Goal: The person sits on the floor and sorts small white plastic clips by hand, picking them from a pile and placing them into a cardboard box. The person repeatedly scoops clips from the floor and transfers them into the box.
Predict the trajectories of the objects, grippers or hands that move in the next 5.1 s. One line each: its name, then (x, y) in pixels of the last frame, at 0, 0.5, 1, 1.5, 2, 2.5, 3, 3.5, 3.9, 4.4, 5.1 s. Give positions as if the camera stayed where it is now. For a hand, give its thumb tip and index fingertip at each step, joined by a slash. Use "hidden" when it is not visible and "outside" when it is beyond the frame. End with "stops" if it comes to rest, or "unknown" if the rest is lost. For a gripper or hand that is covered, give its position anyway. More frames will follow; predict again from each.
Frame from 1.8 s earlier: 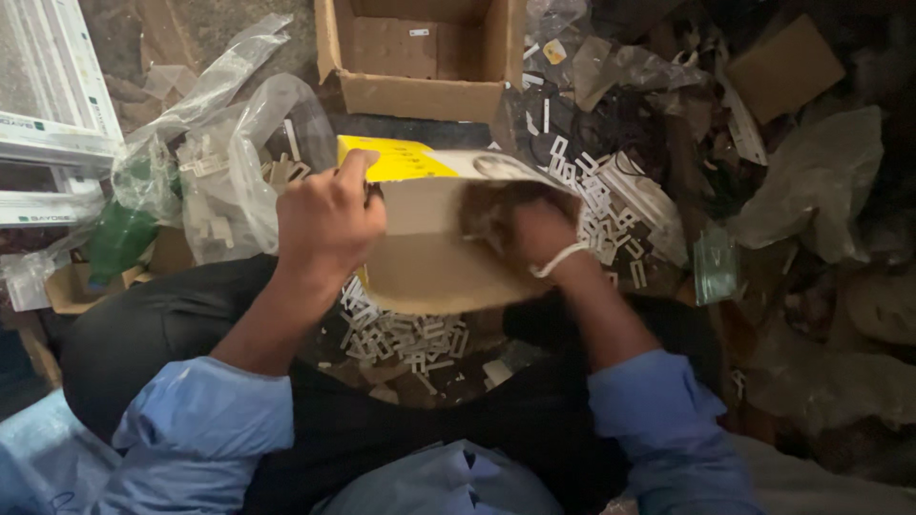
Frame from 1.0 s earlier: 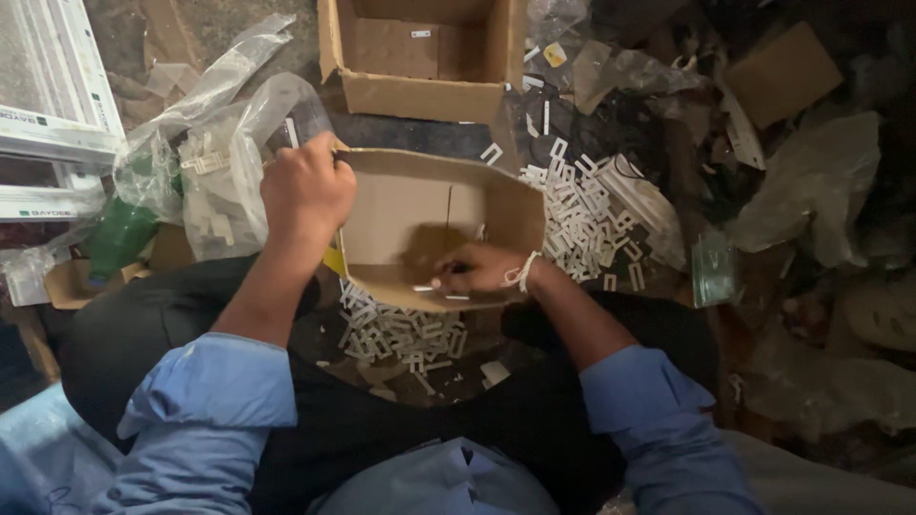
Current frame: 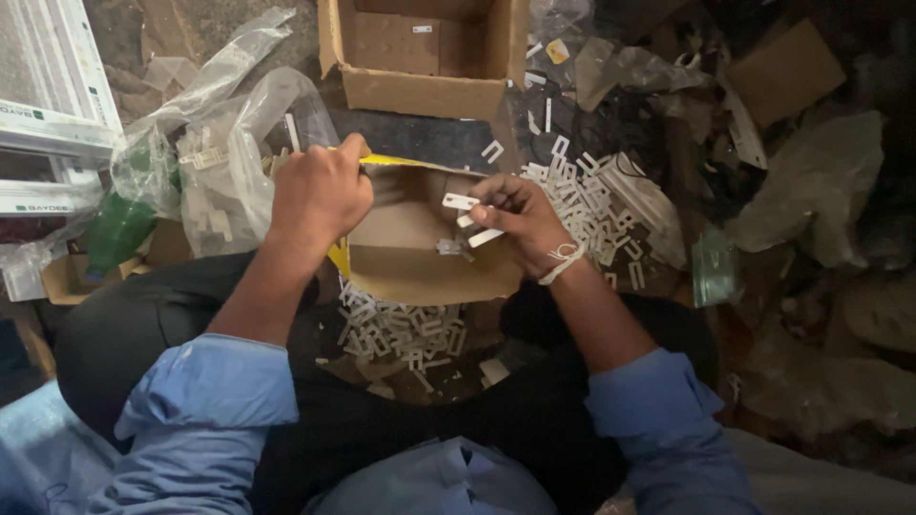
yellow printed cardboard box: (426, 229) (415, 171) (423, 296) (445, 274) (432, 211) (437, 181) (464, 228) (394, 179) (413, 182) (464, 217) (442, 212)
few white U-shaped plastic clips: (472, 217) (485, 216) (566, 245) (536, 194) (528, 163) (472, 313) hidden hidden hidden hidden hidden
stacked white slotted plastic clips: (441, 284) (441, 284) (441, 284) (441, 284) (441, 284) (441, 284) (440, 254) (438, 231) (506, 239) hidden hidden
bunch of small white plastic scraps: hidden hidden hidden hidden hidden hidden hidden (398, 197) (398, 197) (428, 211) (459, 225)
left hand: (353, 170)/(354, 157) (319, 145)/(318, 114) (375, 232)/(380, 225) (386, 218)/(389, 209) (354, 172)/(353, 163) (340, 151)/(342, 123) (377, 195)/(385, 168) (324, 151)/(318, 139) (328, 150)/(324, 127) (360, 172)/(369, 141) (357, 165)/(356, 150)
right hand: (478, 214)/(474, 201) (495, 207)/(483, 194) (568, 205)/(565, 231) (548, 152)/(531, 155) (544, 169)/(546, 143) (474, 298)/(463, 288) (507, 233)/(518, 203) (477, 230)/(467, 210) (532, 236)/(522, 220) (493, 236)/(499, 233) (470, 210)/(458, 197)

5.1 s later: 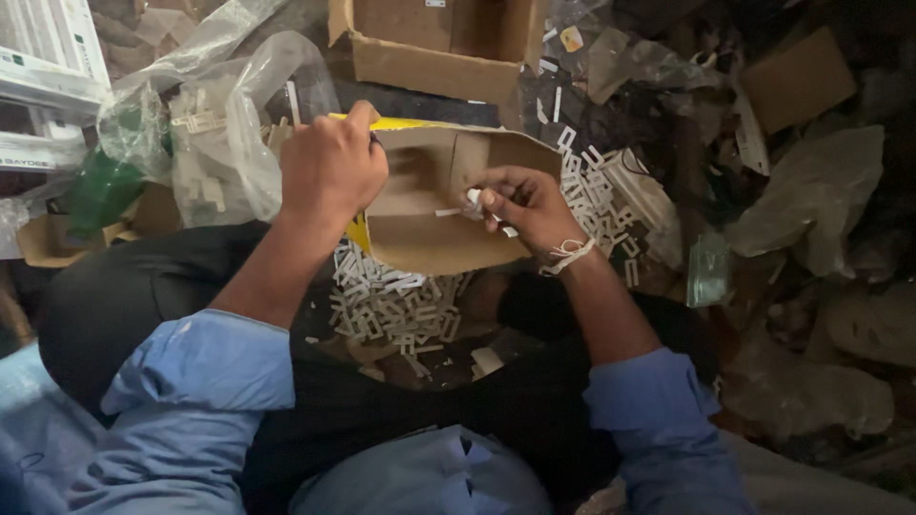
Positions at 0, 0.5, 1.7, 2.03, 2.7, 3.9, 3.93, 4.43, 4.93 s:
yellow printed cardboard box: (451, 196) (466, 203) (450, 212) (483, 140) (315, 62) (520, 58) (525, 74) (498, 237) (407, 189)
clear plastic bag of white parts: (243, 129) (243, 129) (243, 129) (243, 129) (243, 129) (243, 129) (243, 129) (193, 137) (191, 150)
bunch of small white plastic scraps: (481, 209) (498, 202) (561, 202) (744, 195) (667, 177) hidden hidden hidden hidden
left hand: (366, 140)/(365, 124) (380, 143)/(389, 126) (383, 155)/(391, 136) (351, 118)/(359, 83) (176, 47)/outside (364, 111)/(394, 136) (354, 107)/(368, 127) (268, 169)/(207, 149) (259, 145)/(238, 136)
right hand: (481, 195)/(468, 181) (503, 190)/(509, 173) (561, 193)/(545, 182) (827, 145)/(790, 171) (678, 121)/(660, 119) (546, 199)/(553, 175) (560, 207)/(568, 183) (439, 197)/(467, 188) (335, 174)/(367, 141)

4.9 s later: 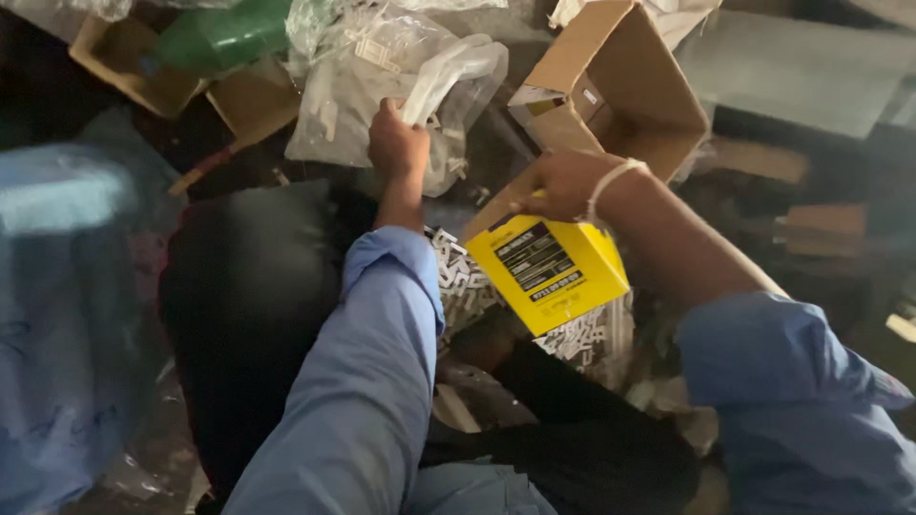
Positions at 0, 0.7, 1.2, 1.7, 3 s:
yellow printed cardboard box: (551, 257) (587, 164) hidden hidden (730, 216)
clear plastic bag of white parts: (394, 97) (386, 127) stops
left hand: (413, 114)/(400, 92) (522, 132)/(500, 113) unknown
right hand: (506, 208)/(531, 191) (606, 212)/(631, 211) (769, 338)/(751, 300) (639, 232)/(635, 229) (532, 239)/(527, 236)

